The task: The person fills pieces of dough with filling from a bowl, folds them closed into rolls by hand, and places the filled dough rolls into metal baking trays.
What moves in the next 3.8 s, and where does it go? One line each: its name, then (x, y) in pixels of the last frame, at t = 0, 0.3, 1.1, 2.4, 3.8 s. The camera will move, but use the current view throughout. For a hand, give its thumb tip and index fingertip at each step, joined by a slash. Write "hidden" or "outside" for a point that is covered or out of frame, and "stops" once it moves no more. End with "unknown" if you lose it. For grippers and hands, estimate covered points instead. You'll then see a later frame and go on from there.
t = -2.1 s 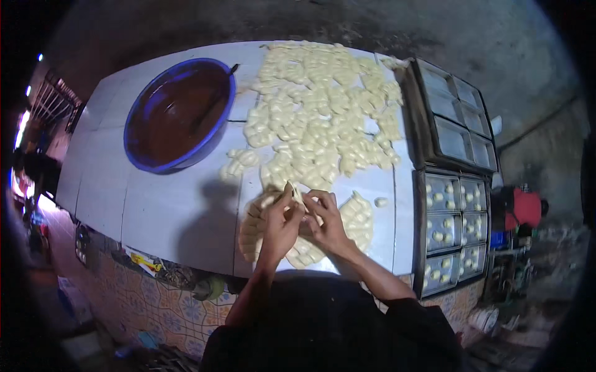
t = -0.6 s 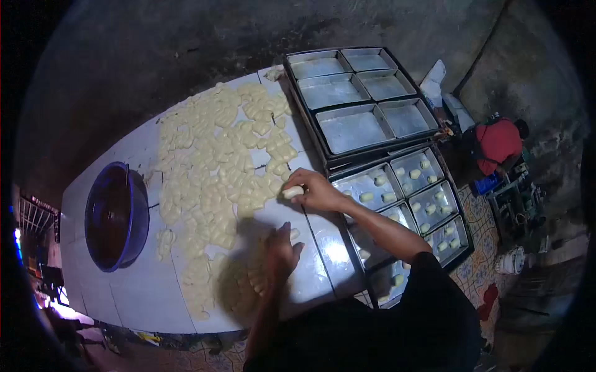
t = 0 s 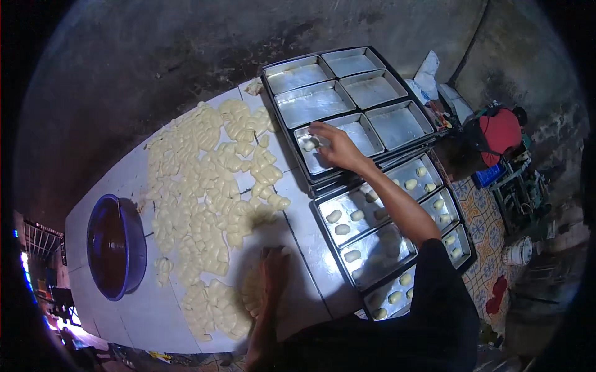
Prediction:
six-compartment metal baking tray: (346, 104) (346, 104) (357, 106) (425, 250) (410, 237)
pale dough roll: (310, 145) (321, 146) (321, 146) (361, 246) (367, 206)
pale dough roll: (304, 221) (316, 197) (328, 160) (348, 251) (353, 204)
left hand: (291, 254)/(286, 243) (321, 202)/(291, 168) (312, 145)/(292, 131) (353, 227)/(363, 208) (359, 268)/(354, 253)
right hand: (323, 147)/(315, 128) (321, 197)/(313, 182) (380, 120)/(383, 105) (444, 321)/(445, 322) (471, 197)/(473, 198)

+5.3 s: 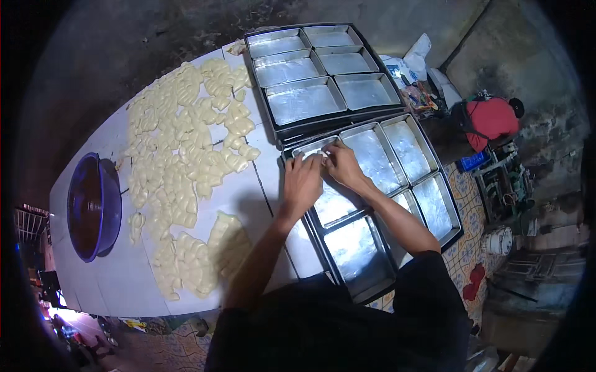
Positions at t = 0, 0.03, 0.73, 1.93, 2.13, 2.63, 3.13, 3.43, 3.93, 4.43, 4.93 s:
pale dough roll: hidden hidden hidden hidden (241, 204) (305, 140) (202, 256) (180, 251) (173, 256) (143, 227) (156, 234)
left hand: (316, 176)/(320, 158) (314, 172)/(318, 155) (311, 175)/(313, 159) (208, 249)/(199, 236) (228, 241)/(214, 221) (234, 220)/(222, 202) (169, 244)/(180, 224) (169, 256)/(169, 239) (169, 260)/(164, 253) (104, 249)/(122, 224) (107, 198)/(112, 202)
right hand: (329, 159)/(327, 155) (330, 159)/(328, 154) (332, 163)/(331, 152) (233, 210)/(227, 205) (233, 205)/(231, 201) (290, 153)/(298, 129) (193, 259)/(183, 247) (169, 249)/(168, 243) (161, 255)/(160, 249) (154, 252)/(153, 225) (161, 248)/(161, 229)

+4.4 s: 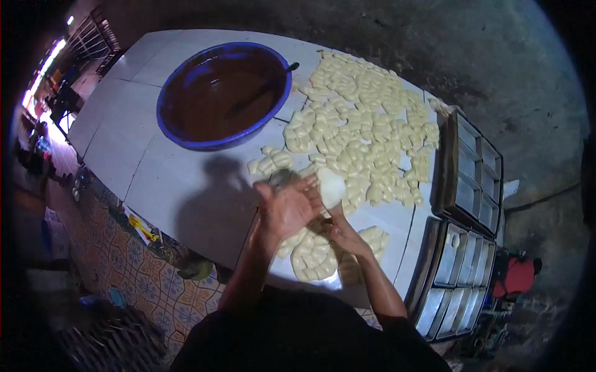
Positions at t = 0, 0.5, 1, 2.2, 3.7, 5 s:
pale dough roll: (330, 187) (330, 202) (330, 214) (392, 227) stops
pale dough roll: hidden hidden hidden (383, 237) (326, 228) (338, 216)
left hand: (264, 167)/(317, 167) (270, 111)/(256, 114) (334, 224)/(333, 211) (366, 247)/(375, 229) (327, 240)/(325, 234) (332, 217)/(334, 206)
right hand: (333, 222)/(326, 190) (315, 215)/(317, 195) (337, 229)/(337, 220) (389, 237)/(394, 229) (333, 239)/(319, 222) (344, 231)/(348, 216)

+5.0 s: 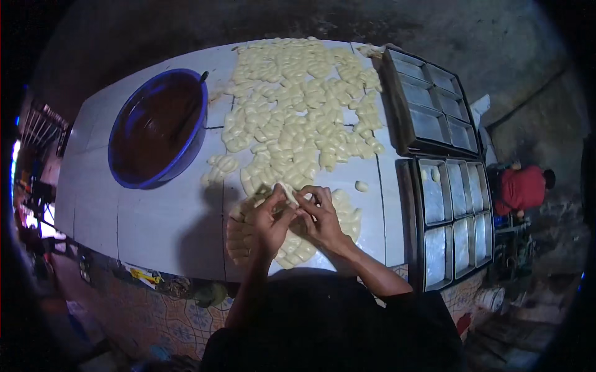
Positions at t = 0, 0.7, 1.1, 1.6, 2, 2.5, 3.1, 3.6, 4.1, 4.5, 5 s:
pale dough roll: (361, 186) (361, 186) (376, 193) (395, 202) (425, 211) stops
pale dough roll: (290, 194) (373, 233) (425, 188) (432, 192) stops
pale dough roll: hidden hidden hidden hidden hidden hidden (420, 215) (347, 226) (287, 235) (247, 150) (270, 179)
left hand: (281, 198)/(283, 186) (385, 231)/(382, 218) (364, 191)/(374, 175) (395, 196)/(392, 190) (368, 205)/(365, 192) (310, 230)/(310, 218) (353, 230)/(342, 194) (327, 215)/(329, 193) (300, 229)/(296, 220) (192, 158)/(225, 140) (191, 121)/(199, 138)
right hand: (301, 208)/(298, 191) (383, 230)/(378, 214) (430, 193)/(432, 183) (422, 210)/(424, 195) (428, 205)/(427, 206) (427, 207)/(436, 195) (413, 209)/(421, 206) (349, 229)/(352, 208) (290, 228)/(278, 212) (297, 195)/(279, 168) (283, 188)/(288, 167)

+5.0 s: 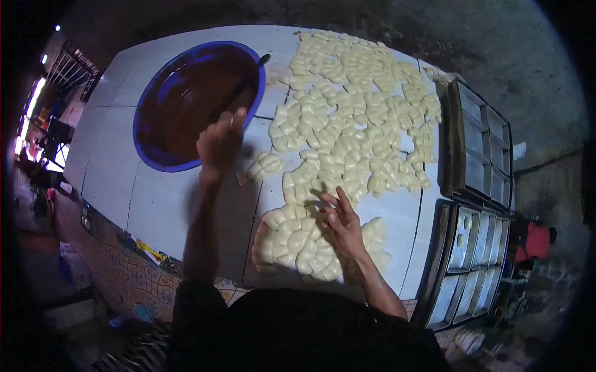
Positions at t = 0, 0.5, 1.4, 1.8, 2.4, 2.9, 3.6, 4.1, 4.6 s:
pale dough roll: (324, 204) (337, 237) (458, 255) stops
pale dough roll: hidden hidden hidden hidden (408, 266) (485, 279) (352, 260) (328, 252) (206, 149)
left hand: (240, 114)/(243, 131) (337, 239)/(336, 223) (407, 265)/(410, 249) (345, 250)/(342, 238) (369, 262)/(378, 242) (389, 275)/(398, 252) (352, 269)/(349, 222) (308, 248)/(321, 239) (222, 95)/(233, 115)
right hand: (329, 211)/(335, 185) (346, 247)/(347, 237) (454, 262)/(457, 252) (461, 258)/(466, 246) (417, 269)/(423, 269) (505, 294)/(514, 291) (361, 262)/(363, 254) (311, 266)/(307, 238) (333, 222)/(338, 185)

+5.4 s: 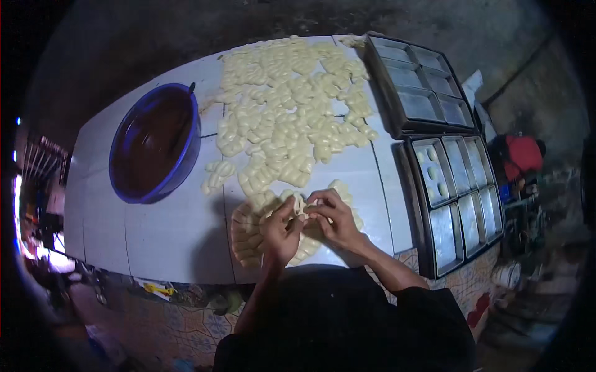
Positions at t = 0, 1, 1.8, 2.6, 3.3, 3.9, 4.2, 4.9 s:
pale dough roll: (299, 205) (434, 220) (434, 220) (434, 220) (434, 220) (434, 220) (434, 220) hidden
small pale dough scrap: hidden hidden (393, 154) (370, 173) stops
soft pale dough piece: hidden hidden hidden (332, 189) (444, 169) (345, 206) (336, 213) (292, 213)
left hand: (301, 211)/(294, 196) (336, 211)/(338, 201) (346, 198)/(324, 178) (331, 188)/(333, 169) (308, 167)/(308, 169) (332, 197)/(338, 186) (324, 213)/(307, 185) (277, 210)/(285, 204)
right hand: (316, 214)/(309, 205) (436, 224)/(438, 214) (402, 140)/(400, 138) (344, 189)/(347, 178) (453, 152)/(457, 142) (349, 228)/(354, 185) (343, 213)/(334, 198) (284, 218)/(273, 188)

